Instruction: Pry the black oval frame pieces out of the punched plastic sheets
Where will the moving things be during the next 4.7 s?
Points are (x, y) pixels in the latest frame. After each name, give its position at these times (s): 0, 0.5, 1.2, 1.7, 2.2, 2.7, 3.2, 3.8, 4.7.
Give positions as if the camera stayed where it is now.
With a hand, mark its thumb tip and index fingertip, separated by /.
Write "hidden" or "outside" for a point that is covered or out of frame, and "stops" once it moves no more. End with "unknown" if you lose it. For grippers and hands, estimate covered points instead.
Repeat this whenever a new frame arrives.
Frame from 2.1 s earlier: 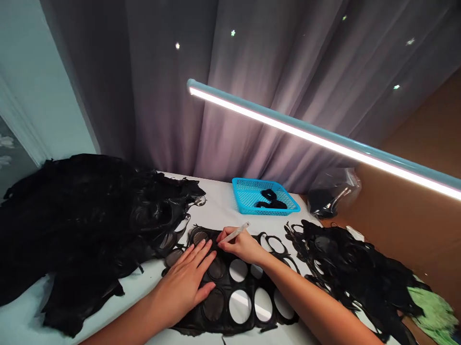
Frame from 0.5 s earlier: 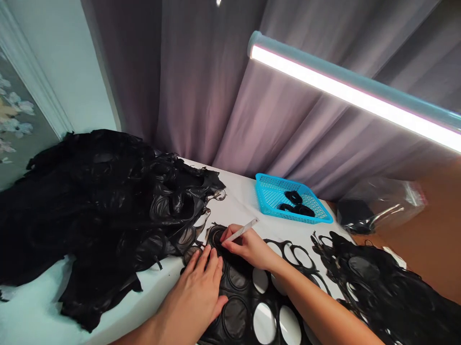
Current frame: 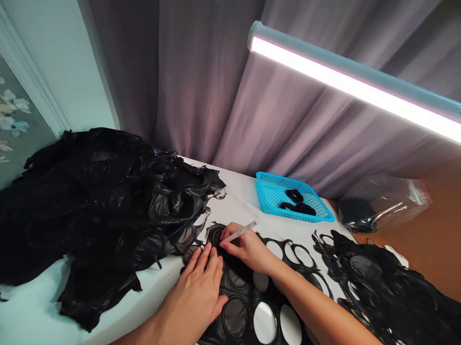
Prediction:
slim metal prying tool: (240, 233) (273, 207) (239, 264) (235, 291) (265, 272) (262, 270) (303, 237) (271, 320) (280, 258)
black oval cutout: (218, 236) (261, 194) hidden hidden hidden hidden hidden hidden hidden
black oval cutout: (237, 276) (237, 276) (237, 276) (237, 276) (237, 276) (236, 273) (278, 222) hidden hidden
black oval cutout: (235, 317) (235, 317) (235, 317) (235, 317) (235, 317) (235, 317) (235, 317) (235, 314) (244, 261)
left hand: (219, 293)/(222, 261) (215, 290)/(220, 261) (203, 322)/(213, 288) (205, 322)/(213, 289) (236, 338)/(241, 297) (228, 344)/(238, 302) (229, 344)/(240, 305) outside outside
right hand: (221, 245)/(224, 248) (257, 204)/(255, 210) (218, 278)/(222, 284) (227, 267)/(225, 274) (245, 278)/(245, 284) (241, 280)/(247, 286) (282, 233)/(278, 237) (247, 335)/outside (257, 257)/(258, 265)

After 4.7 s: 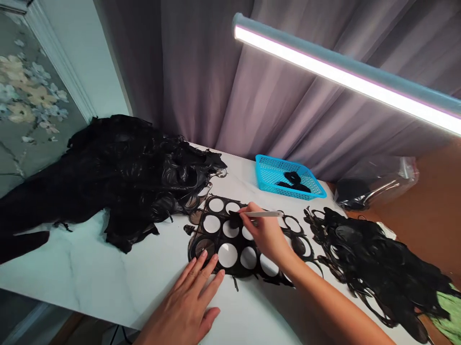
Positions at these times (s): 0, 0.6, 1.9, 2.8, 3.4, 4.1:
slim metal prying tool: (262, 214) (225, 243) hidden (342, 245) (447, 271) hidden
black punched sheet with oval holes: (249, 241) (249, 243) (253, 242) (231, 226) (227, 222) (227, 222)
left hand: (211, 300)/(226, 275) (192, 306)/(205, 276) (192, 287)/(202, 266) (298, 212)/(298, 205) (313, 209)/(313, 201) (313, 268)/(320, 269)
right hand: (244, 214)/(244, 219) (206, 257)/(212, 261) unknown

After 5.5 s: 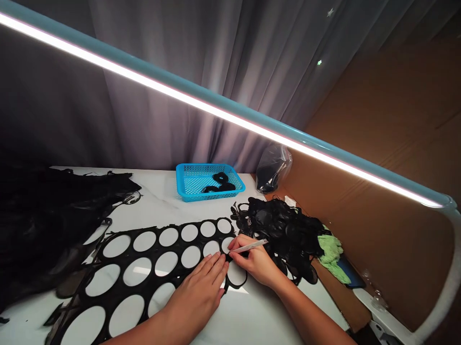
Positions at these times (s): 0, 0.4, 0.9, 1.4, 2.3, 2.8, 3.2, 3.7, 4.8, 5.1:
slim metal prying tool: (249, 246) (253, 233) (285, 202) (243, 224) (244, 227) (243, 227) (240, 235) (232, 220) (237, 206) (258, 207)
black punched sheet with oval holes: (157, 276) (157, 276) (158, 275) (161, 275) (161, 278) (162, 277) (161, 278) (164, 275) stops
left hand: (219, 285)/(230, 265) (217, 285)/(232, 267) (217, 284)/(234, 264) (221, 266)/(227, 246) (219, 268)/(228, 246) (220, 267)/(227, 246) (218, 268)/(228, 246) (203, 264)/(208, 243) (202, 268)/(207, 248) (202, 264)/(206, 243)
right hand: (233, 251)/(237, 258) (244, 229)/(243, 235) (263, 200)/(266, 206) (228, 232)/(230, 237) (228, 232)/(232, 237) (228, 233)/(231, 238) (235, 224)/(233, 229) (218, 227)/(221, 231) (232, 207)/(230, 211) (237, 207)/(244, 213)

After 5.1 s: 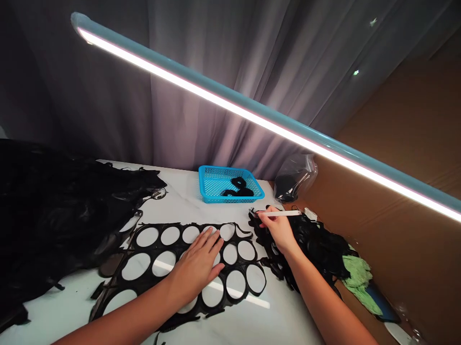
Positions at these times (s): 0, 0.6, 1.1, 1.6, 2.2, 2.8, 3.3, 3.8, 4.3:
slim metal prying tool: (281, 214) (255, 257) (253, 260) (301, 228) (266, 295) (273, 298) (258, 267) (241, 304) (254, 268)
left hand: (223, 264)/(227, 243) (222, 296)/(233, 267) (221, 296)/(232, 270) (221, 294)/(231, 269) (216, 335)/(237, 304) (214, 335)/(234, 308) (191, 335)/(215, 311) (184, 344)/(210, 315) outside/(208, 317)
right hand: (260, 212)/(265, 219) (234, 264)/(240, 270) (233, 264)/(238, 272) (275, 223)/(279, 231) (241, 298)/(250, 307) (260, 274)/(257, 281) (233, 278)/(242, 281) (218, 309)/(223, 319) (242, 260)/(242, 270)

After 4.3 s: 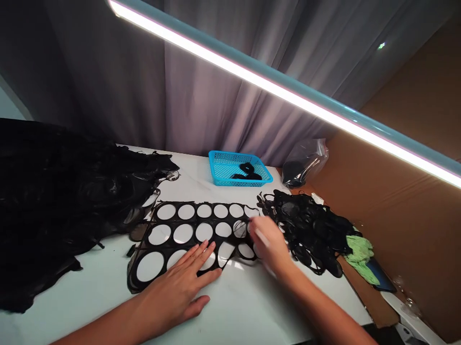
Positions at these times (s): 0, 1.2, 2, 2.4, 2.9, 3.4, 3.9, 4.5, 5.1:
slim metal prying tool: (261, 238) (242, 233) (239, 256) (267, 204) (261, 213) (253, 200) (239, 213) (235, 218) (280, 188)
thin black oval frame piece: hidden (223, 230) (222, 232) (245, 199) (240, 215) (243, 201) hidden hidden hidden
left hand: (201, 294)/(222, 274) (213, 271)/(223, 245) (211, 270)/(221, 245) (209, 270)/(220, 245) (209, 255)/(219, 235) (213, 253)/(223, 232) (212, 256)/(221, 234) stops
right hand: (251, 232)/(251, 240) (225, 239)/(230, 244) (225, 244)/(223, 250) (251, 199)/(250, 203) (243, 211)/(249, 212) (251, 198)/(255, 199) (222, 218)/(224, 221) (221, 219)/(223, 224) (258, 185)/(263, 189)

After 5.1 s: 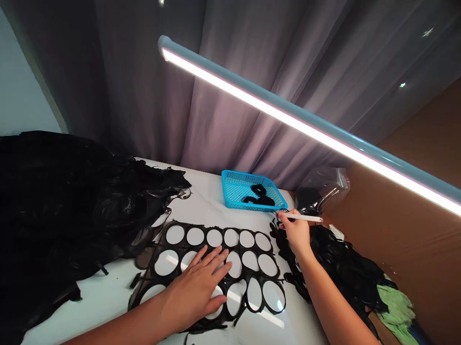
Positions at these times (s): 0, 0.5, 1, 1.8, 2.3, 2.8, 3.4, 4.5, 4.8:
slim metal prying tool: (301, 218) (241, 231) (232, 242) (231, 252) (288, 232) (240, 268) (232, 288) (245, 313) (243, 322)
black punched sheet with oval holes: (208, 273) (211, 276) (208, 276) (208, 275) (210, 277) (211, 276) (210, 275) (214, 279) (214, 281)
left hand: (224, 294)/(236, 265) (206, 278)/(213, 252) (207, 279)/(214, 253) (206, 279)/(213, 255) (203, 283)/(211, 259) (199, 313)/(211, 284) (199, 315)/(212, 287) outside/(211, 330) outside/(210, 331)
right hand: (276, 212)/(281, 217) (222, 238)/(230, 241) (214, 248)/(220, 253) (227, 240)/(226, 245) (262, 230)/(269, 235) (217, 274)/(227, 281) (215, 282)/(216, 293) (216, 321)/(230, 331) (217, 322)/(227, 334)

